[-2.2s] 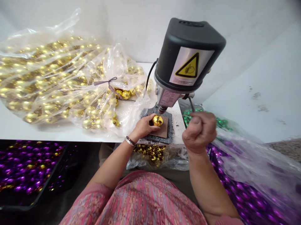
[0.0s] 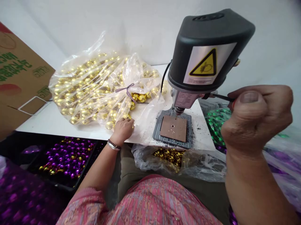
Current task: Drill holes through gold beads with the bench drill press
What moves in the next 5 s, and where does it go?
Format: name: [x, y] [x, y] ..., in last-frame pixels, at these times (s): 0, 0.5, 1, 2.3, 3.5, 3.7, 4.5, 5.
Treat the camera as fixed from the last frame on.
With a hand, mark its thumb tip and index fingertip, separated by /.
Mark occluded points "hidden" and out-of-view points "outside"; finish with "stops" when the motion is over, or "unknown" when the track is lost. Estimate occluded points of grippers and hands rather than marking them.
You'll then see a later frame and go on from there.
drill press lever with red grip: [228, 99] [228, 99] [234, 99] [228, 105] [227, 101] [228, 101] [223, 103] [227, 102]
gold bead: [127, 117] [136, 116] [163, 128] [174, 122] [172, 124] [173, 135] hidden hidden
gold bead: hidden hidden [131, 118] [131, 118] [131, 118] [131, 118] [141, 114] [169, 127]
left hand: [131, 126]/[133, 124] [138, 119]/[137, 109] [167, 133]/[164, 121] [177, 129]/[175, 117] [175, 132]/[174, 119] [172, 143]/[173, 121] [139, 113]/[140, 107] [167, 126]/[168, 120]
right hand: [253, 92]/[227, 96] [250, 95]/[228, 97] [249, 97]/[228, 98] [228, 109]/[221, 113] [250, 98]/[226, 102] [255, 95]/[230, 102] [243, 106]/[224, 107] [237, 107]/[221, 106]

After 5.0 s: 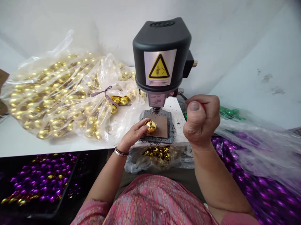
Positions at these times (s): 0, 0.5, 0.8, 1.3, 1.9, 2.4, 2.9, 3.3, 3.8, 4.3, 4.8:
drill press lever with red grip: [186, 100] [187, 100] [187, 100] [187, 102] [183, 109] [185, 98] [185, 101] stops
gold bead: [150, 127] [148, 122] [151, 121] [157, 121] [156, 122] [152, 123] [143, 168] hidden hidden hidden hidden
gold bead: [114, 109] [114, 109] [114, 109] [114, 109] [114, 109] [114, 109] [114, 109] [117, 110] [126, 112] [150, 120] [153, 121]
left hand: [149, 126]/[150, 120] [152, 124]/[148, 118] [153, 124]/[150, 117] [158, 127]/[158, 117] [158, 127]/[158, 119] [157, 130]/[156, 119] [120, 116]/[124, 111] [114, 107]/[117, 109] [124, 111]/[129, 110] [154, 124]/[149, 116] [156, 125]/[153, 115]
right hand: [193, 104]/[184, 103] [193, 104]/[184, 104] [193, 105]/[184, 102] [192, 104]/[184, 106] [181, 120]/[178, 115] [197, 101]/[186, 104] [198, 99]/[189, 107] [193, 102]/[188, 107] [193, 106]/[185, 106] stops

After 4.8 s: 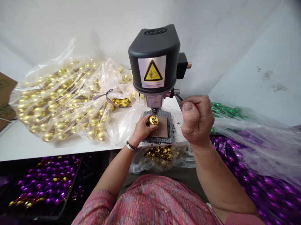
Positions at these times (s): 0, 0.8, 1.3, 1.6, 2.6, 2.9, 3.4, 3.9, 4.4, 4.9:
drill press lever with red grip: [182, 100] [181, 107] [178, 109] [182, 100] [181, 102] stops
gold bead: [153, 121] [157, 122] [158, 122] [159, 123] [164, 164] stops
gold bead: hidden hidden hidden hidden [107, 118] [116, 120] [133, 123] [151, 124] [154, 123] [157, 123]
left hand: [156, 126]/[153, 116] [159, 126]/[158, 118] [159, 126]/[157, 119] [159, 129]/[156, 120] [107, 122]/[102, 116] [117, 124]/[115, 115] [133, 127]/[134, 116] [152, 129]/[150, 117] [156, 128]/[155, 116] [158, 128]/[158, 117]
right hand: [188, 104]/[180, 105] [180, 115]/[177, 115] [177, 122]/[174, 119] [190, 104]/[182, 106] [190, 103]/[185, 111] [188, 106]/[183, 109] [187, 107]/[182, 107] [187, 107]/[179, 107] stops

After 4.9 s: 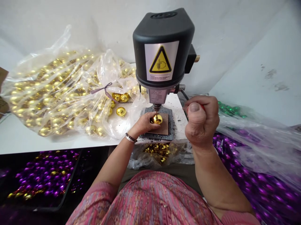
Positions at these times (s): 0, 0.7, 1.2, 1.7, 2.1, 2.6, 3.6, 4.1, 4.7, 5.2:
drill press lever with red grip: [188, 99] [187, 101] [186, 102] [188, 103] [187, 102] [186, 102] [187, 91] [187, 94] [188, 92] [192, 71]
gold bead: [158, 119] [157, 120] [154, 119] [155, 117] [156, 118] [158, 119] [152, 121] [148, 167] hidden hidden
gold bead: [121, 111] [121, 111] [121, 111] [121, 111] [121, 111] [121, 111] [121, 111] [118, 109] [132, 117] [150, 117]
left hand: [158, 125]/[159, 114] [156, 127]/[158, 115] [156, 125]/[157, 115] [155, 120]/[155, 117] [157, 122]/[157, 117] [159, 125]/[160, 117] [158, 126]/[157, 115] [123, 108]/[121, 103] [133, 118]/[132, 111] [153, 119]/[150, 113]
right hand: [192, 105]/[184, 104] [190, 109]/[183, 108] [188, 109]/[183, 108] [189, 109]/[183, 108] [189, 110]/[182, 108] [187, 110]/[182, 111] [201, 82]/[193, 95] [203, 85]/[192, 95] [202, 82]/[192, 95] [206, 27]/[201, 52]

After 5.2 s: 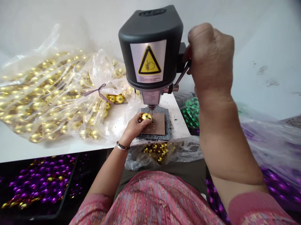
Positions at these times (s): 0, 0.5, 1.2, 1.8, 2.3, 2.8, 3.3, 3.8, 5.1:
drill press lever with red grip: [185, 71] [184, 72] [180, 105] [178, 104] [185, 90] [183, 92] [181, 94] [180, 95] [184, 89]
gold bead: [146, 118] [152, 120] [154, 119] [154, 120] [156, 143] hidden hidden hidden hidden
gold bead: hidden hidden hidden hidden hidden hidden hidden [120, 120] [152, 119]
left hand: [150, 120]/[147, 114] [154, 124]/[153, 113] [155, 125]/[154, 113] [156, 125]/[154, 115] [152, 139]/[151, 121] [105, 116]/[105, 110] [117, 117]/[118, 109] [120, 121]/[121, 119] [155, 123]/[152, 112]
right hand: [196, 25]/[193, 52] [199, 24]/[192, 47] [179, 115]/[174, 113] [180, 115]/[175, 110] [197, 77]/[188, 87] [194, 86]/[186, 92] [191, 89]/[184, 94] [192, 92]/[184, 95] [194, 76]/[186, 90]

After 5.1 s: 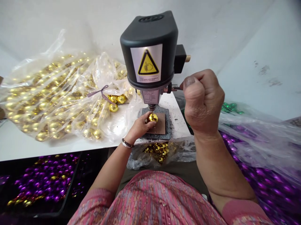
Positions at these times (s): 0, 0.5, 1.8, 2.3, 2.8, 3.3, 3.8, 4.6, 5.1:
drill press lever with red grip: [182, 88] [178, 102] hidden [188, 62] [185, 67] [182, 72] [182, 71] [177, 102] [176, 105]
gold bead: [153, 119] [154, 119] [163, 141] hidden hidden hidden hidden hidden hidden
gold bead: [113, 108] [113, 108] [113, 108] [116, 108] [134, 121] [148, 120] [153, 120] stops
left hand: [156, 122]/[153, 112] [157, 124]/[155, 113] [155, 137]/[154, 122] [119, 111]/[115, 105] [134, 122]/[131, 111] [150, 125]/[147, 115] [153, 125]/[154, 118] [156, 125]/[156, 117] [156, 125]/[157, 117]
right hand: [190, 76]/[183, 89] [179, 109]/[176, 110] unknown

